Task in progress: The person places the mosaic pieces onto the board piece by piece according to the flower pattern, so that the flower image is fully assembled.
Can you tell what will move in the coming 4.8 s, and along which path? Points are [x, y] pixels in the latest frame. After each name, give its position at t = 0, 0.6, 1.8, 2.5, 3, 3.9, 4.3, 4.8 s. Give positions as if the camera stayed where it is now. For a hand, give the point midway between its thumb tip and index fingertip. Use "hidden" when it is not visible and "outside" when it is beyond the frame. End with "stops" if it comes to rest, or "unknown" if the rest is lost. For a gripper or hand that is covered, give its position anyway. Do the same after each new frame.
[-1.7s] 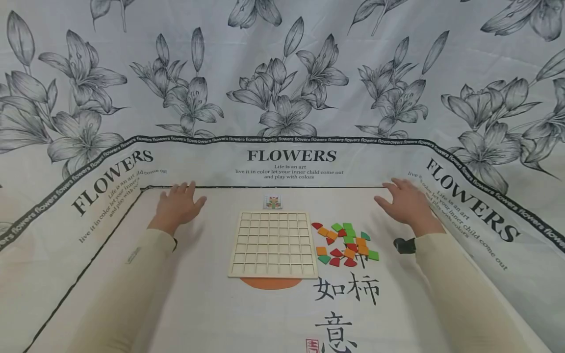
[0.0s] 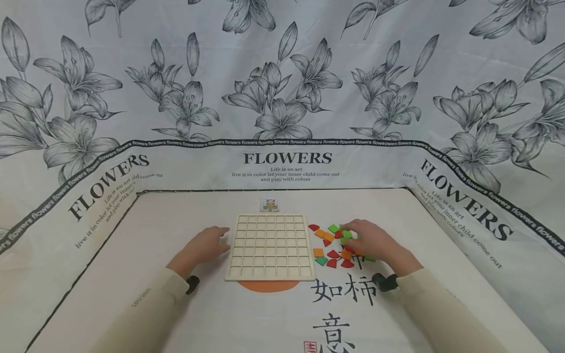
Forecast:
red quarter-circle piece: [333, 255] [333, 255] [331, 252] [316, 235] [302, 229] [280, 223] [269, 222] [261, 223]
left hand: [238, 238] [246, 247] [245, 249] [244, 250] stops
right hand: [350, 236] [342, 252] [338, 253] [318, 234] [308, 228] [287, 219] [277, 218] [268, 220]

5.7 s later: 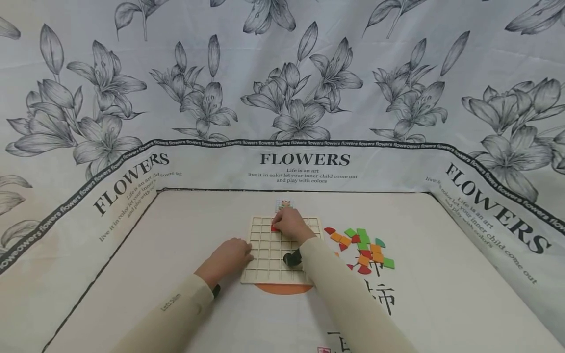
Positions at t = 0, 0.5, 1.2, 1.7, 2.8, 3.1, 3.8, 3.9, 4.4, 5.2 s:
red quarter-circle piece: [350, 267] [350, 267] [350, 267] [350, 267] [347, 268] [346, 267] [336, 246] [331, 244] [315, 230] [298, 226]
right hand: [282, 224] [281, 225] [297, 222] [334, 228] [354, 269] [355, 269] [343, 244] [338, 241] [323, 227] [307, 223]

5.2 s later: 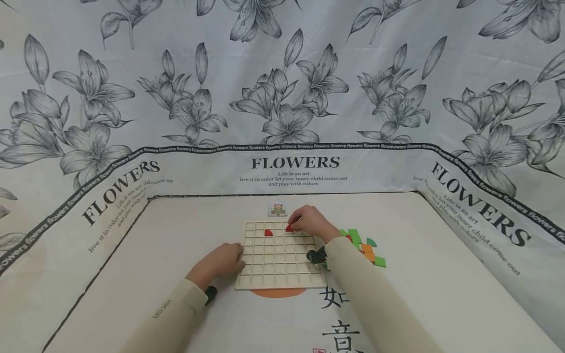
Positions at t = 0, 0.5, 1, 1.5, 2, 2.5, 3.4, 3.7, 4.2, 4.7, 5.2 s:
red triangle piece: [335, 247] [335, 247] [335, 247] [335, 247] [335, 247] [335, 247] [335, 247] [335, 246] [334, 247] [321, 238] [304, 232]
right hand: [299, 225] [297, 227] [297, 229] [297, 230] [308, 229] [332, 238] [342, 251] [341, 252] [342, 251] [329, 241] [312, 235]

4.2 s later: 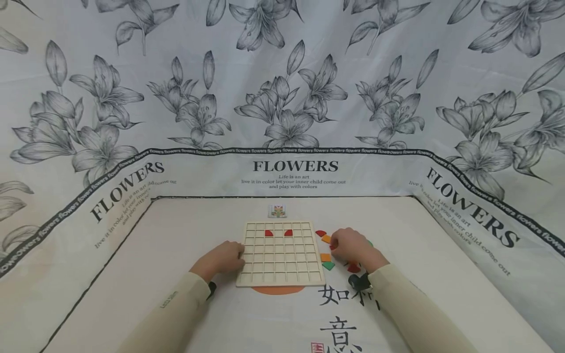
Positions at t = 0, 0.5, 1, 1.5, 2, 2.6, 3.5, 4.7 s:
red triangle piece: [333, 246] [320, 238] [303, 232] [293, 230] [282, 231] stops
right hand: [340, 251] [327, 241] [311, 235] [301, 232] [290, 232] [287, 236] [286, 232] [305, 228]

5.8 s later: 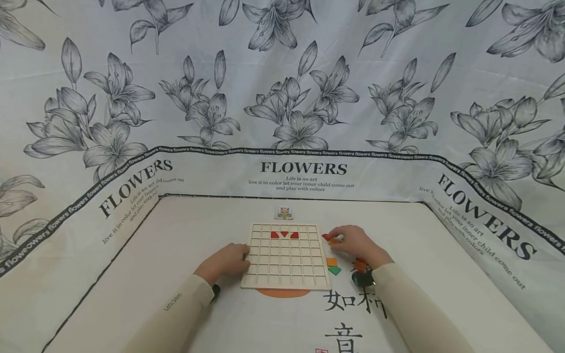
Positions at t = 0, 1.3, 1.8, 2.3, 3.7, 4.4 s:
orange square piece: [334, 241] [332, 242] [320, 236] [303, 235] [285, 244] [285, 244]
right hand: [337, 242] [337, 243] [327, 237] [311, 235] [293, 244] [292, 242]

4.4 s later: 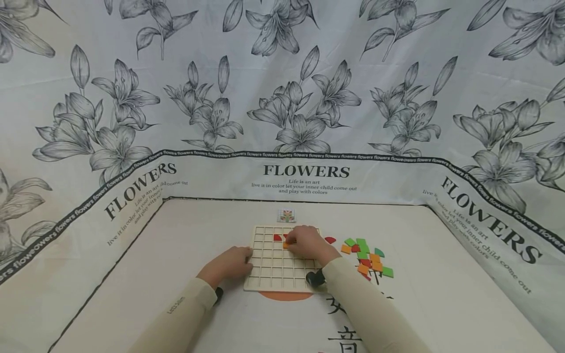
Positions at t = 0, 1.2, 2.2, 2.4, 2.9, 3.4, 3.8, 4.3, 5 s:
orange square piece: [346, 249] [346, 249] [346, 249] [346, 249] [346, 249] [345, 248] [343, 248] [341, 246] [328, 242]
right hand: [295, 244] [306, 238] [341, 239] [346, 242] [348, 247] [349, 248] [348, 249] [344, 245] [332, 242]

